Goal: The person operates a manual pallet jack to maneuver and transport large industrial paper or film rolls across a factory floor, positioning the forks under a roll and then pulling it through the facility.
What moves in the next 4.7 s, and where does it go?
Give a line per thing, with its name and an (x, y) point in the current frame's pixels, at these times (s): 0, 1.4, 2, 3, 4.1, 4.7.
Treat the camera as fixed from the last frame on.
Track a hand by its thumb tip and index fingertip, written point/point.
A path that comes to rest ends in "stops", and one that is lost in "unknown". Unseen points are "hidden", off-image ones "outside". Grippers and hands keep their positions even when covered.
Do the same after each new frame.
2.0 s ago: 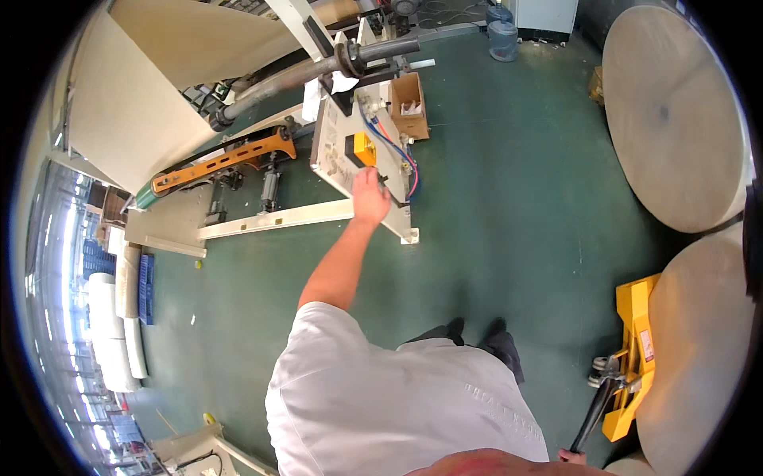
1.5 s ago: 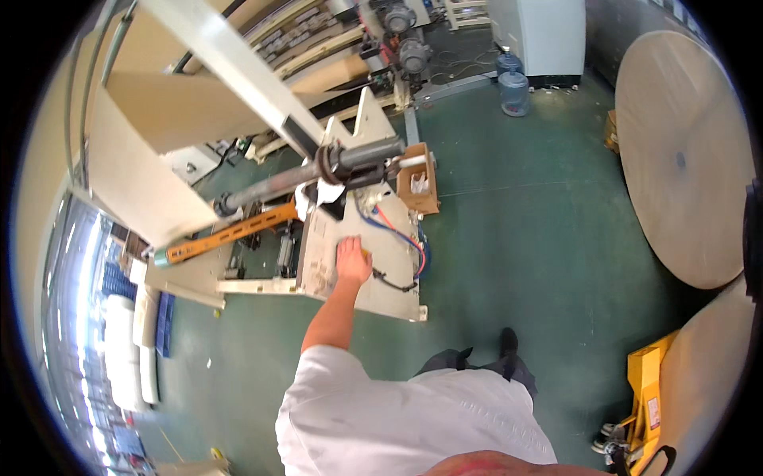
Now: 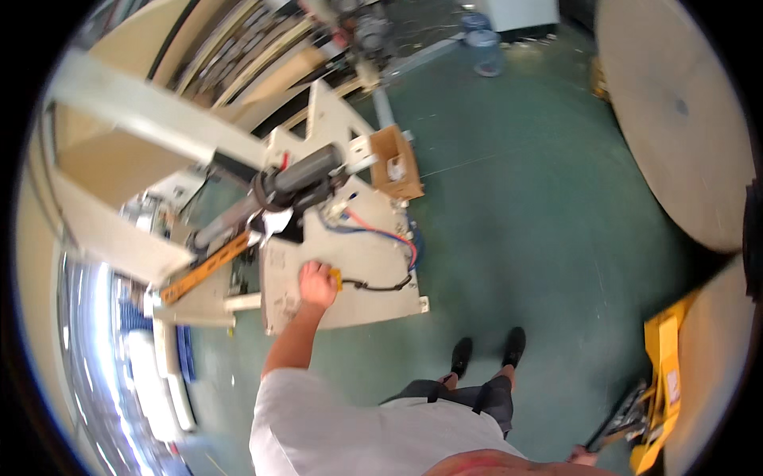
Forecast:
yellow pallet jack with black handle: (662, 399) (665, 400) (665, 399) (671, 354) (655, 419) outside
left hand: (330, 278)/(330, 270) (336, 277)/(326, 271) (339, 276)/(332, 272) (348, 273)/(336, 258) (441, 384)/(448, 371) (383, 411)/(384, 402)
right hand: (579, 448)/(578, 450) (560, 411)/(561, 415) (550, 409)/(554, 411) (598, 446)/(596, 444) (652, 438)/(647, 445) (609, 475)/outside

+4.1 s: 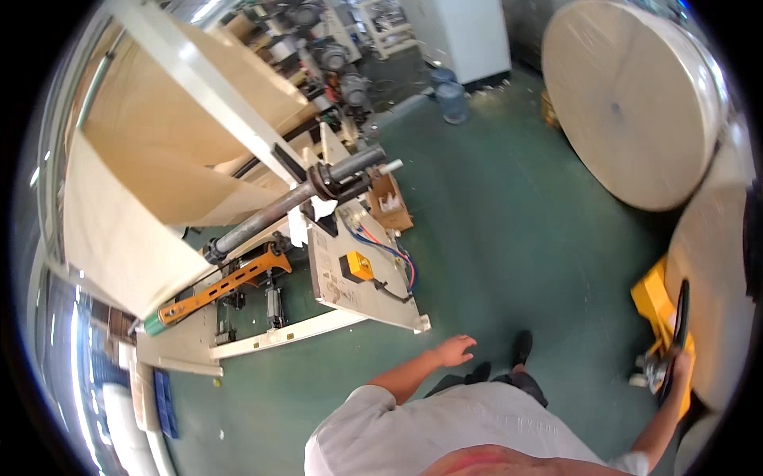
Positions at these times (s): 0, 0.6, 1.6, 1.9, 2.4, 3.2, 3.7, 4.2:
yellow pallet jack with black handle: (663, 333) (682, 373) (653, 443) (644, 440) (624, 459) outside outside outside
large plastic-wrapped beige paper roll: (713, 286) (713, 286) hidden hidden hidden hidden outside outside
left hand: (467, 354)/(470, 341) (412, 402)/(409, 395) (593, 442)/(601, 433) (566, 449)/(574, 442) (533, 462)/(546, 453) outside outside outside
right hand: (669, 348)/(667, 356) (649, 380)/(649, 391) outside/(597, 474) outside outside outside outside outside

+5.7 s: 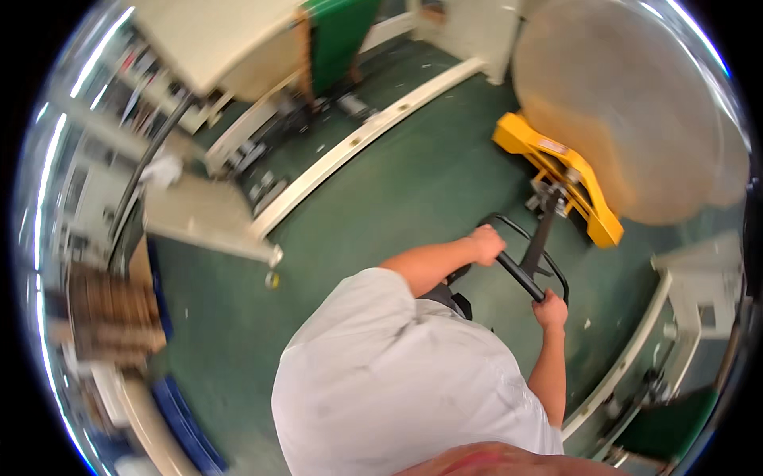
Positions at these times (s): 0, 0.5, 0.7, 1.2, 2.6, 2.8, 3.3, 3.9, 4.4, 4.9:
yellow pallet jack with black handle: (565, 175) (520, 250) (484, 329) (399, 384) outside outside outside outside outside outside
large plastic-wrapped beige paper roll: (626, 107) (613, 176) (583, 265) (516, 364) outside outside outside hidden hidden outside
left hand: (489, 258)/(493, 251) (419, 338)/(423, 329) (377, 364)/(381, 352) (293, 384)/(293, 375) (186, 452)/(186, 452) (185, 463)/(184, 464) outside outside stops
right hand: (534, 303)/(544, 299) (472, 378)/(479, 376) (423, 408)/(429, 404) (327, 434)/(336, 432) outside outside outside outside outside outside

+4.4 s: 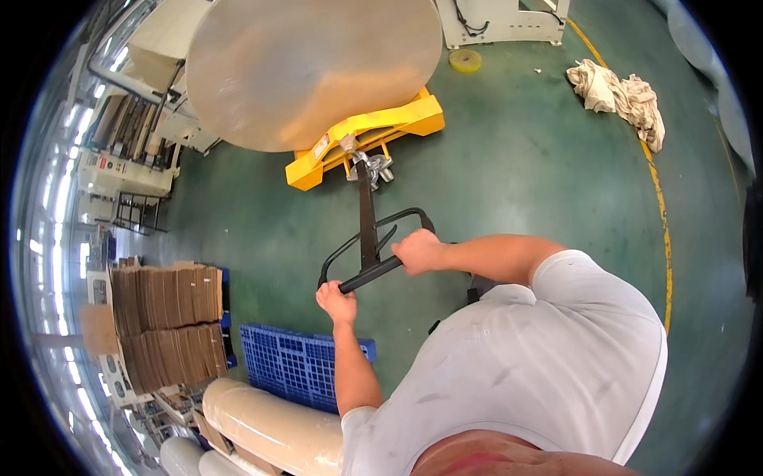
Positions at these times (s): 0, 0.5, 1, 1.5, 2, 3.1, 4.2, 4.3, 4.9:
yellow pallet jack with black handle: (355, 143) (437, 272) (553, 405) (613, 455) hidden hidden hidden hidden hidden
large plastic-wrapped beige paper roll: (315, 62) (416, 196) (599, 366) (650, 444) hidden hidden hidden hidden hidden
left hand: (349, 292)/(340, 284) (419, 400)/(417, 397) (524, 464)/(523, 464) outside outside unknown
right hand: (412, 266)/(408, 255) (490, 387)/(484, 374) (579, 442)/(577, 436) (621, 463)/(620, 461) unknown

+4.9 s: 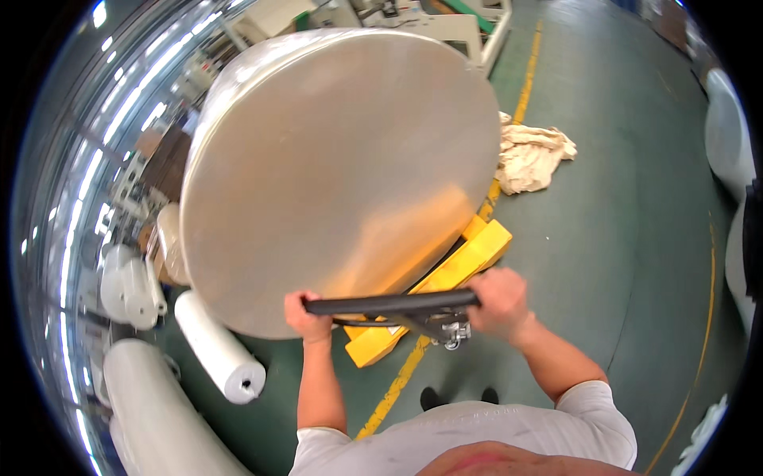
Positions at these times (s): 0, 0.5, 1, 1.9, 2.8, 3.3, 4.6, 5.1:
yellow pallet jack with black handle: (432, 300) (456, 271) (424, 269) (367, 215) (359, 137) (327, 117) (326, 72) (330, 59)
large plastic-wrapped beige paper roll: (340, 181) (369, 161) (336, 166) (297, 140) (304, 91) (283, 84) (287, 63) (290, 54)
left hand: (309, 296)/(308, 298) (316, 292)/(312, 298) (322, 276)/(316, 283) (335, 177)/(330, 173) (300, 132)/(297, 130) (293, 106)/(289, 105) (305, 63)/(302, 63) (309, 52)/(306, 52)
right hand: (476, 291)/(473, 283) (484, 295)/(485, 288) (476, 265)/(471, 254) (439, 115)/(439, 109) (365, 78)/(367, 75) (350, 68)/(350, 64) (345, 41)/(345, 37) (342, 33)/(343, 30)

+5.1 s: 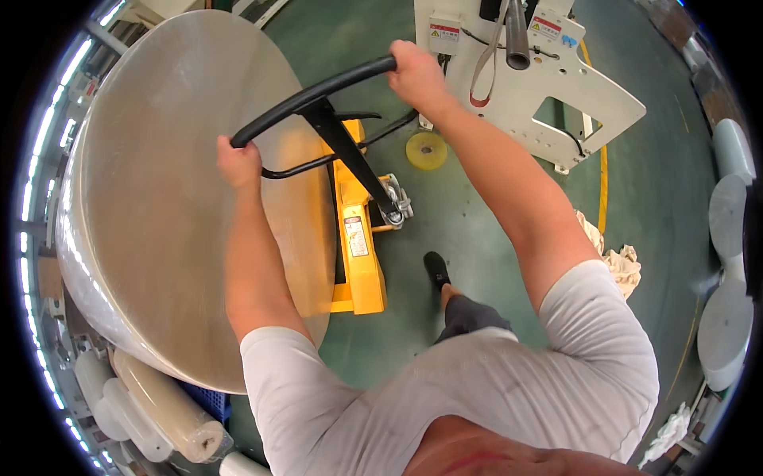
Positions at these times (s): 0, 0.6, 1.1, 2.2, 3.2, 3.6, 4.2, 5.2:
yellow pallet jack with black handle: (360, 208) (321, 64) (308, 16) outside outside outside outside outside
large plastic-wrapped beige paper roll: (191, 208) (209, 70) (227, 21) outside outside outside outside outside
left hand: (248, 140)/(237, 143) (249, 37)/(244, 40) (260, 3)/(255, 5) (255, 5)/(256, 5) outside outside outside outside
right hand: (387, 70)/(396, 58) outside outside outside outside outside outside outside

